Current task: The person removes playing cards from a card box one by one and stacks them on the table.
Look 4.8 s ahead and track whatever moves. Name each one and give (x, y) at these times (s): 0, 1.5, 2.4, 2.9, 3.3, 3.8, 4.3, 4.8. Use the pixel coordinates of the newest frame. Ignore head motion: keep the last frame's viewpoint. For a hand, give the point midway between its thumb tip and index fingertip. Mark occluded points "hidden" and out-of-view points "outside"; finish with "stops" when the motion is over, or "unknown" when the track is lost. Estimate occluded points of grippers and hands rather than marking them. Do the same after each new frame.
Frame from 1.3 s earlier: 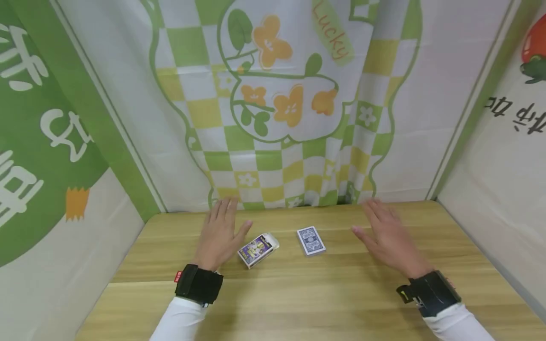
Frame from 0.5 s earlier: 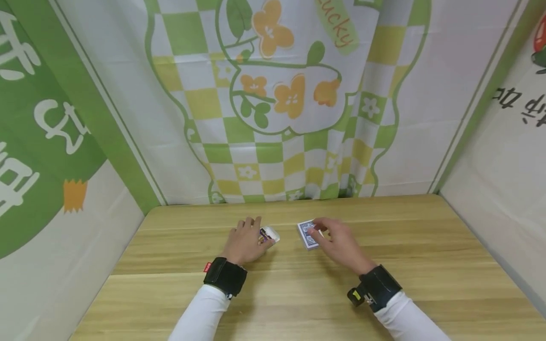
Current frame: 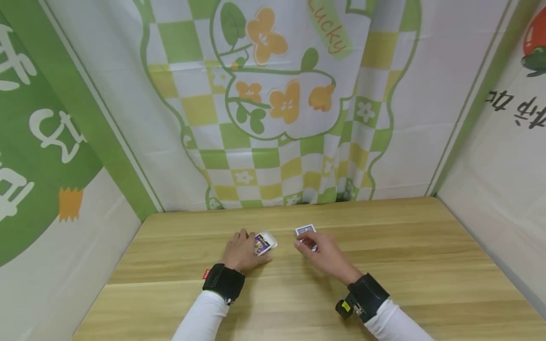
purple playing card box: (261, 245) (279, 247) (281, 249) (283, 250) (284, 250) (283, 250) (280, 250) (278, 250)
left hand: (256, 245) (271, 250) (274, 250) (276, 251) (277, 251) (276, 251) stops
right hand: (288, 241) (286, 236) (287, 244) (287, 246) (287, 247) (293, 247) (298, 246) (302, 245)

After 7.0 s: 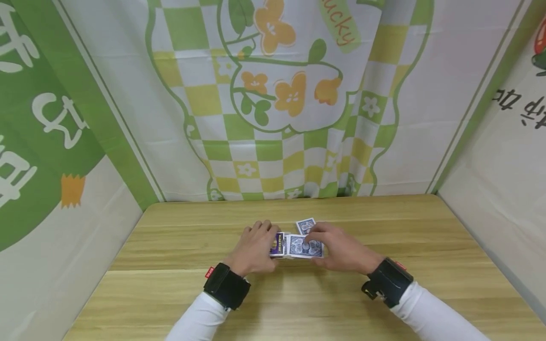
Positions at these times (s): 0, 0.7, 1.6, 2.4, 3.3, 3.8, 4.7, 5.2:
blue-backed playing card: (305, 246) (318, 229) (308, 227) stops
right hand: (301, 251) (311, 236) (300, 236) (300, 235) (300, 236) (300, 236) (294, 230) (286, 235)

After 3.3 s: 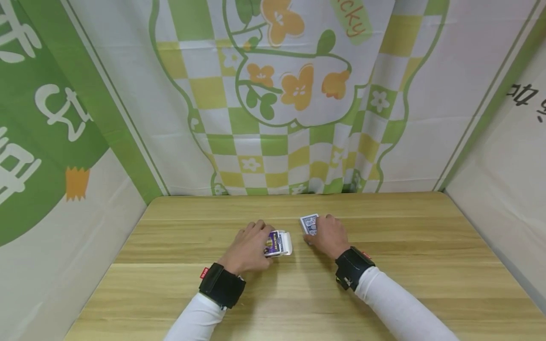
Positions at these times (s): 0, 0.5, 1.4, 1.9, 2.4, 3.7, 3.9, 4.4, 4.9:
purple playing card box: (273, 243) (273, 244) (278, 243) (282, 242) stops
left hand: (264, 244) (264, 244) (269, 242) (273, 242) stops
right hand: (304, 232) (304, 233) (299, 226) (291, 232) (290, 237) (288, 243) (289, 243) (291, 243) (297, 242)

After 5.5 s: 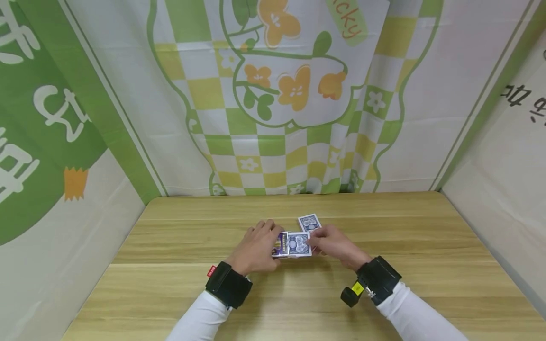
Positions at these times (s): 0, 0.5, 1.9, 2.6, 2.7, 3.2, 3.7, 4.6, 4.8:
blue-backed playing card: (297, 244) (296, 245) (304, 247) (317, 241) (317, 239) (316, 224) (315, 218) (309, 219) (308, 220)
right hand: (299, 241) (297, 235) (298, 251) (309, 247) (308, 244) (305, 226) (304, 217) (299, 223) (300, 227)

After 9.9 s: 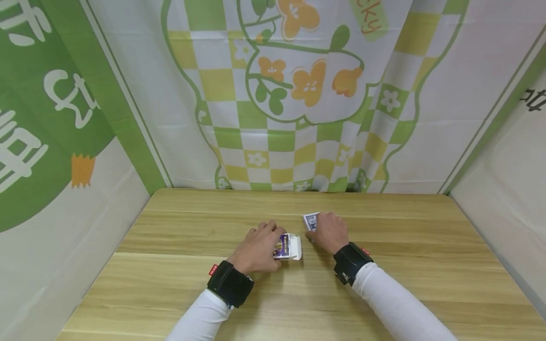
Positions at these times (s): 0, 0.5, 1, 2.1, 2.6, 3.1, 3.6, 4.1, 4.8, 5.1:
right hand: (305, 228) (305, 228) (305, 228) (307, 227) (313, 220) (299, 235) (295, 239) (293, 244) stops

